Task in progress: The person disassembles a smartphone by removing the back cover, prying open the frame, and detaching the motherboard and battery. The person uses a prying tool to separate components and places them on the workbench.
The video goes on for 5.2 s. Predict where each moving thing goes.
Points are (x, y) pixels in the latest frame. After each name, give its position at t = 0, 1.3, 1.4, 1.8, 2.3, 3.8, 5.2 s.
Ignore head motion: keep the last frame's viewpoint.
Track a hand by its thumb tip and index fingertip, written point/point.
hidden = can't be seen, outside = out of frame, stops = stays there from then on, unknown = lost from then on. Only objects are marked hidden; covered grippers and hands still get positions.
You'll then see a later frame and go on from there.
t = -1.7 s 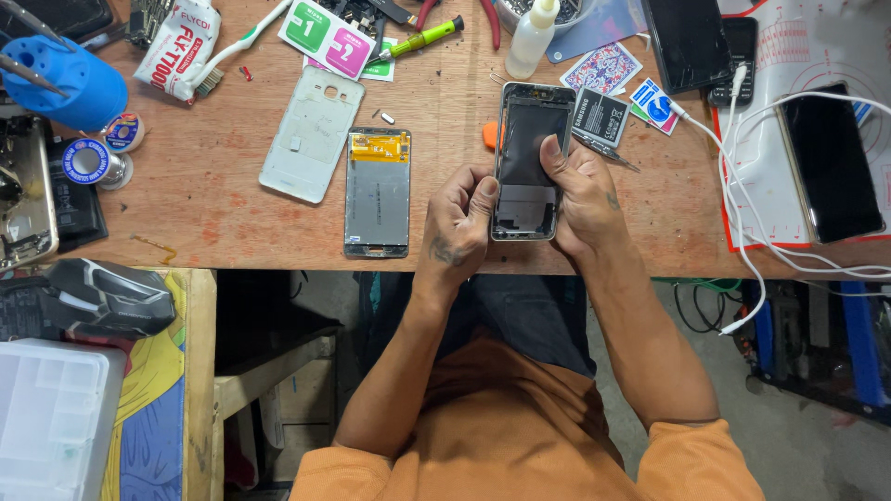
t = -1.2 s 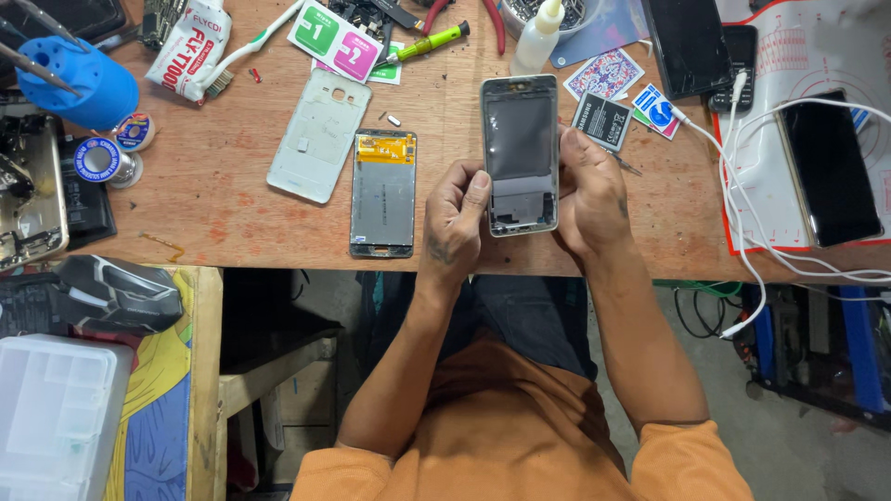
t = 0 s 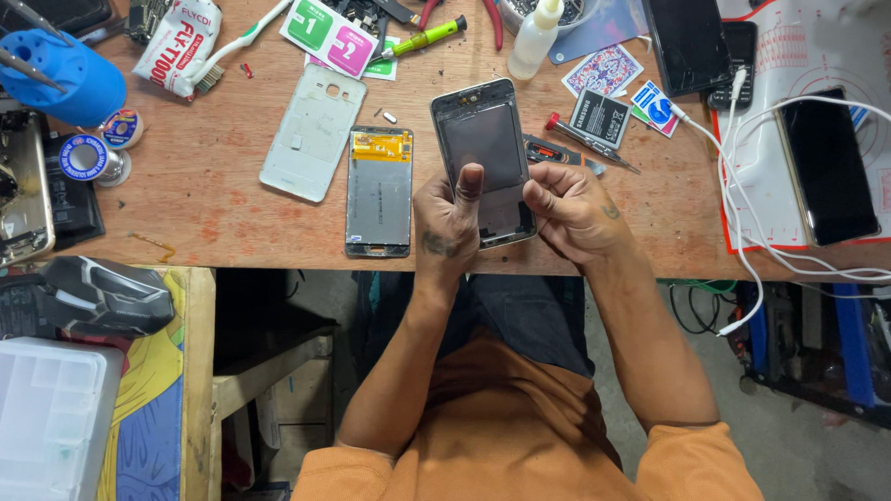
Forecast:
silver phone housing frame: (483, 164) (461, 151) (465, 145) (515, 186) (525, 185) (499, 211) (502, 191)
phone motherboard and black chassis assembly: (483, 164) (461, 151) (465, 145) (515, 186) (525, 185) (499, 211) (502, 191)
left hand: (477, 169)/(495, 174) (433, 168)/(468, 159) (446, 163)/(470, 181) (426, 171)/(478, 161) (492, 165)/(505, 181) (472, 155)/(492, 190) (442, 150)/(486, 166)
right hand: (532, 187)/(509, 176) (528, 178)/(517, 155) (519, 190)/(523, 154) (564, 144)/(557, 116) (535, 156)/(522, 138) (533, 164)/(518, 162) (524, 171)/(518, 160)

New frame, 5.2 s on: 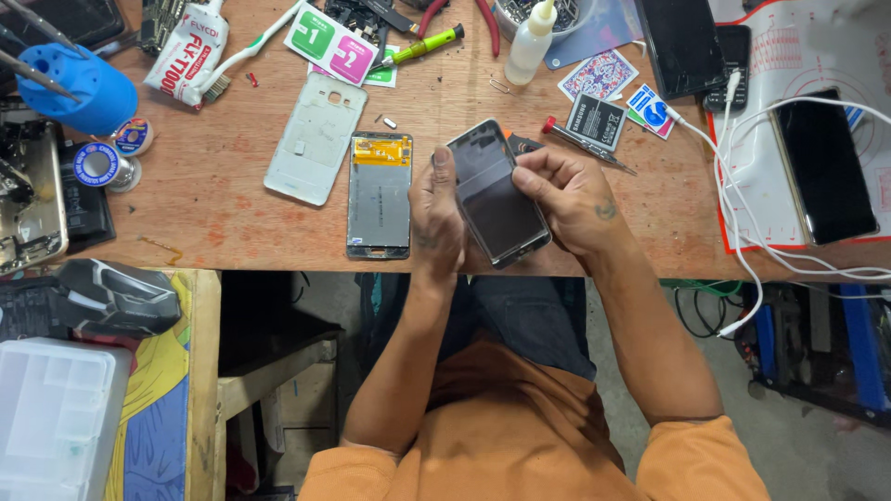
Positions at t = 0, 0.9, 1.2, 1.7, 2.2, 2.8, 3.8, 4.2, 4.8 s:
silver phone housing frame: (497, 193) (500, 183) (482, 181) (487, 179) (498, 172) (484, 159) (488, 166) stops
phone motherboard and black chassis assembly: (497, 193) (500, 183) (482, 181) (487, 179) (498, 172) (484, 159) (488, 166) (486, 166) hidden
left hand: (437, 154)/(480, 169) (451, 158)/(481, 187) (439, 154)/(473, 175) (440, 154)/(463, 183) (452, 157)/(483, 163) (453, 156)/(458, 134) (460, 163)/(461, 138) (459, 165)/(462, 141) (496, 173)/(468, 124)
right hand: (518, 173)/(512, 162) (536, 165)/(516, 159) (537, 155)/(521, 161) (532, 165)/(518, 170) (530, 153)/(520, 142) (490, 232)/(524, 158) (506, 227)/(528, 172) (506, 233)/(521, 180) (530, 224)/(497, 176)

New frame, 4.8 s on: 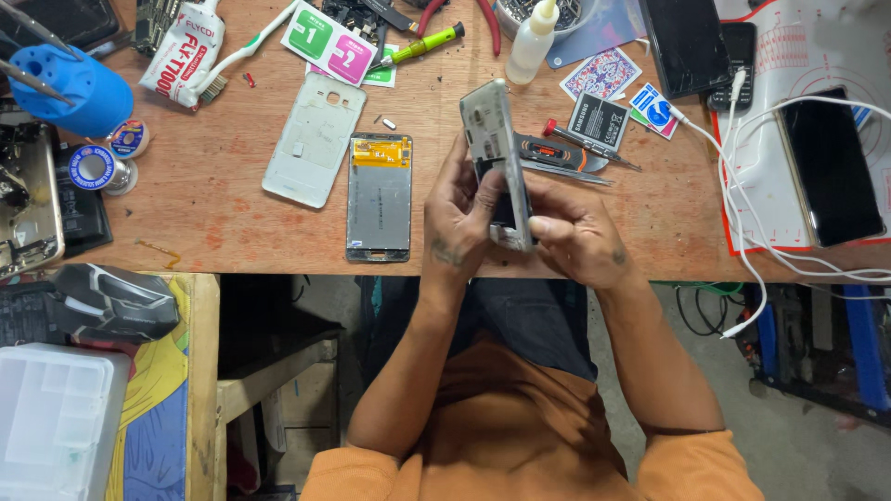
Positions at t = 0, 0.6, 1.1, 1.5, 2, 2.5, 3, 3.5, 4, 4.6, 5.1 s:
silver phone housing frame: (497, 166) (491, 170) (492, 171) (491, 171) (494, 169) (501, 170) (497, 171) (476, 180) (471, 183) (475, 185) (480, 189)
orange and black prying tool: (546, 152) (546, 152) (546, 152) (546, 152) (546, 152) (546, 152) (546, 152) (546, 152) (536, 148) (586, 102) (579, 156)
left hand: (500, 173)/(472, 124) (476, 179)/(452, 137) (477, 183)/(453, 138) (476, 182)/(454, 140) (478, 174)/(455, 135) (472, 155)/(463, 141) (452, 164)/(514, 164) (435, 173)/(482, 169) (428, 177)/(469, 164) (434, 182)/(477, 183) (438, 185)/(482, 184)
right hand: (534, 226)/(501, 176) (527, 220)/(500, 189) (518, 221)/(500, 193) (516, 219)/(500, 185) (524, 217)/(508, 182) (532, 221)/(514, 188) (541, 220)/(526, 203) (525, 222)/(524, 210) (547, 166)/(548, 131) (575, 133)/(598, 114) (523, 190)/(532, 150)

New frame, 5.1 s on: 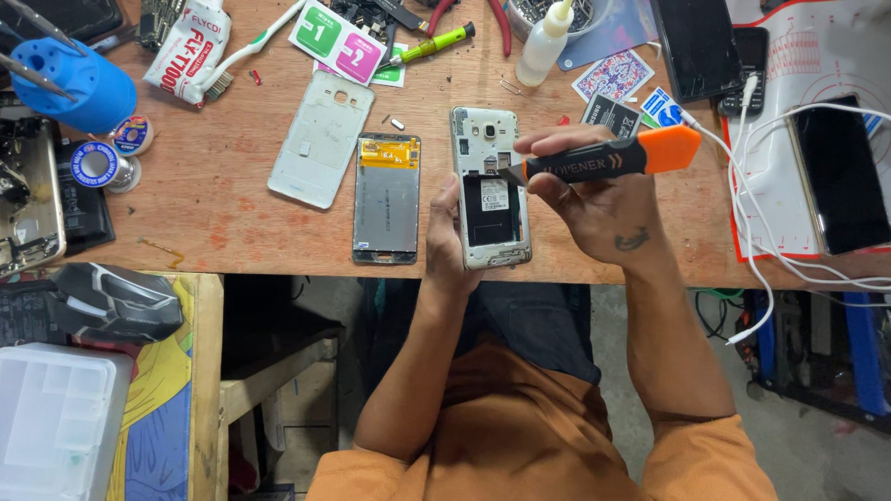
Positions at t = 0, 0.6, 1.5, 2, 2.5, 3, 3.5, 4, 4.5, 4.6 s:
silver phone housing frame: (490, 188) (494, 190) (502, 189) (507, 194) (496, 189) (499, 185) (508, 162) (500, 171) (511, 168) (514, 169)
phone motherboard and black chassis assembly: hidden hidden hidden hidden hidden hidden hidden (488, 172) (456, 173) (447, 178)
orange and black prying tool: (606, 159) (582, 136) (567, 148) (573, 99) (623, 95) (571, 148) (580, 157) stops
left hand: (448, 183)/(492, 183) (460, 186)/(500, 186) (462, 181)/(510, 185) (474, 180)/(513, 187) (457, 182)/(503, 179) (471, 181)/(498, 156) (526, 198)/(485, 140) (512, 201)/(458, 157) (443, 194)/(449, 149) (425, 199)/(453, 159)
right hand: (537, 190)/(546, 150) (526, 171)/(530, 153) (525, 177)/(528, 162) (534, 154)/(540, 151) (576, 138)/(582, 133) (576, 160)/(599, 127) (528, 230)/(513, 181) (531, 216)/(517, 177) (547, 197)/(530, 165) (549, 192)/(535, 163)

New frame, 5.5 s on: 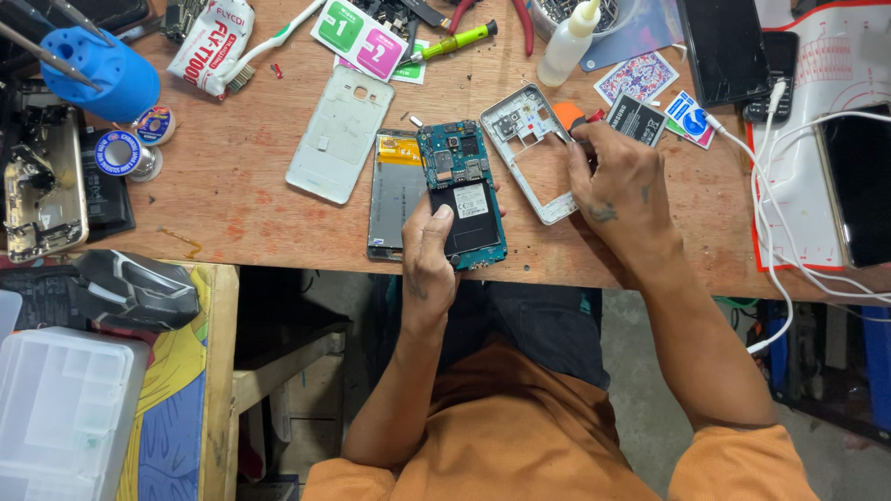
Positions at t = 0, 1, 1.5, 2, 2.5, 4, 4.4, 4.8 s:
left hand: (445, 205)/(480, 182) (449, 194)/(481, 190) (458, 194)/(480, 193) (461, 196)/(482, 198) (462, 195)/(476, 201) (470, 198)/(480, 183) (479, 198)/(491, 185) (489, 202)/(487, 190)
right hand: (571, 144)/(578, 131) (494, 267)/(503, 227) (496, 256)/(504, 228) (497, 250)/(509, 224) (497, 252)/(511, 230) (504, 266)/(520, 237) (515, 227)/(529, 207) (515, 217)/(528, 198)

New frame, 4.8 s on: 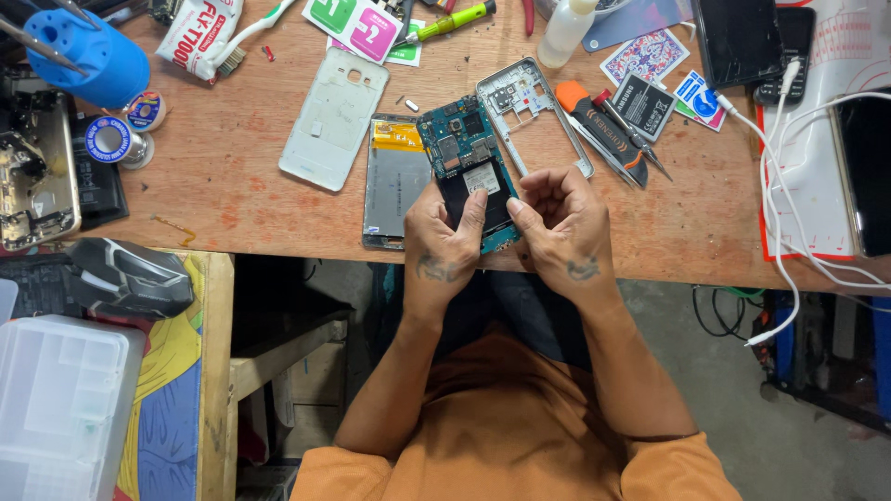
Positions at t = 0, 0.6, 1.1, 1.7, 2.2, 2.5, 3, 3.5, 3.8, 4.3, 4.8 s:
phone motherboard and black chassis assembly: (469, 174) (471, 176) (476, 178) (478, 181) (468, 191) stops
left hand: (484, 190)/(482, 177) (485, 191)/(482, 172) (487, 192)/(486, 181) (486, 194)/(488, 180) (467, 184)/(462, 159) (471, 190)/(470, 167) stops
right hand: (511, 205)/(525, 186) (512, 212)/(523, 183) (518, 216)/(520, 179) (522, 219)/(521, 182) (506, 224)/(511, 194) (499, 208)/(510, 198) (500, 208)/(512, 202) (502, 207)/(514, 203) (502, 206)/(514, 202) (505, 208)/(517, 202) (496, 210)/(511, 197)

